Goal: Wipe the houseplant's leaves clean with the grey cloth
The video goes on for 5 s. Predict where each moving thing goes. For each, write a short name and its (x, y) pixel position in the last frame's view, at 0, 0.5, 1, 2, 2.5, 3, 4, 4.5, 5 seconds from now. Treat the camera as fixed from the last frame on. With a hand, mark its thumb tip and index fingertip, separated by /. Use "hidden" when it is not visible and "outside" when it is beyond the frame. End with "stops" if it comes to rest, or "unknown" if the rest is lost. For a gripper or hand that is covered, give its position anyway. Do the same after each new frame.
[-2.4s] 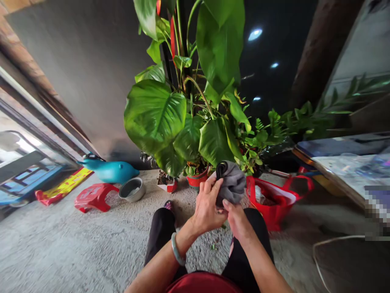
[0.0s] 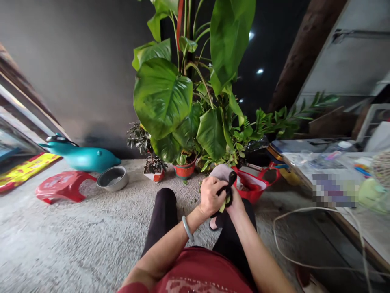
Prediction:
grey cloth with yellow underside: (224, 184) (257, 145) (246, 145) (220, 184) (217, 176) (212, 170) (219, 152) (221, 147) (209, 177)
left hand: (222, 189)/(228, 185) (221, 180)/(224, 177) unknown
right hand: (228, 178)/(224, 180) (249, 147)/(254, 147) (244, 144)/(251, 140) (225, 178)/(225, 174) (222, 171)/(223, 169) (216, 171)/(217, 169) (221, 155)/(225, 152) (224, 149)/(229, 150) (216, 181)/(218, 178)

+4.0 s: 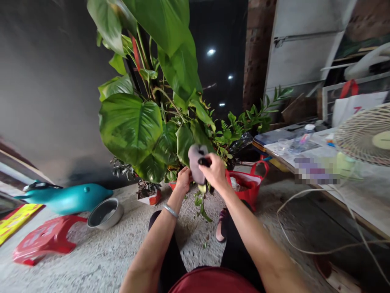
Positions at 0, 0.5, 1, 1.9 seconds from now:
grey cloth with yellow underside: (198, 164) (197, 158) (197, 190) (195, 225)
right hand: (201, 166)/(204, 162) (200, 160)/(207, 159) (204, 192)/(206, 188) (197, 223)/(196, 213)

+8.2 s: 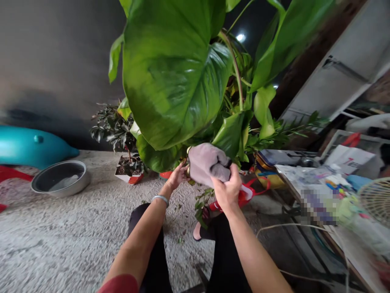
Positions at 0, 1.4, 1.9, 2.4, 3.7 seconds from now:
grey cloth with yellow underside: (208, 164) (258, 225) (221, 212) (192, 199) (197, 231)
left hand: (183, 162)/(192, 166) (218, 174)/(212, 166) (185, 164)/(178, 157) (160, 157)/(153, 159) (152, 171)/(150, 171)
right hand: (210, 174)/(215, 172) (269, 215)/(265, 203) (233, 206)/(231, 196) (196, 184)/(202, 178) (199, 217)/(203, 213)

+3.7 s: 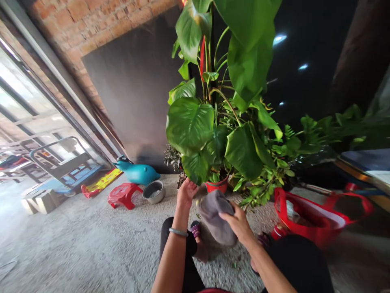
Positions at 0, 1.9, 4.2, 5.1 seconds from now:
grey cloth with yellow underside: (218, 216) (283, 165) (273, 155) (274, 185)
right hand: (219, 207)/(223, 205) (296, 163)/(304, 163) (273, 171)/(287, 173) (276, 181)/(293, 169)

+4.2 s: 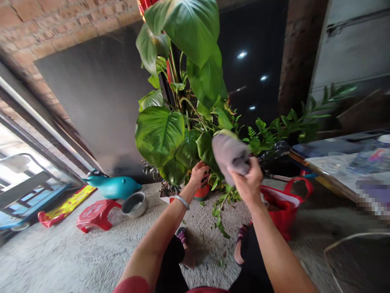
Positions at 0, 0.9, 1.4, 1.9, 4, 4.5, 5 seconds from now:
grey cloth with yellow underside: (230, 155) (234, 180) (201, 212) (189, 198) (239, 248) (236, 217) (234, 194)
trailing leafy houseplant vine: (220, 223) (220, 223) hidden hidden (213, 231) (216, 235) (216, 233)
left hand: (208, 168)/(206, 163) (170, 184)/(165, 183) (178, 179)/(177, 181) (183, 179)/(182, 181) (217, 218)/(214, 220) stops
right hand: (231, 169)/(242, 169) (234, 177)/(247, 165) (205, 203)/(207, 199) (197, 203)/(196, 197) (247, 241)/(248, 234) unknown

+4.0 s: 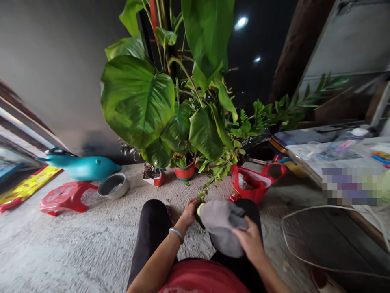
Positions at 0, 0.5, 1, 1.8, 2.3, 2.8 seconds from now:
grey cloth with yellow underside: (223, 225) (223, 199) (223, 177) (202, 194) (207, 195) (244, 120)
trailing leafy houseplant vine: (199, 212) (203, 215) (204, 215) (191, 217) stops
left hand: (202, 198)/(199, 200) (203, 198)/(201, 200) (202, 199)/(199, 201) (198, 205)/(196, 201) (199, 207)/(198, 203) (197, 204)/(196, 199)

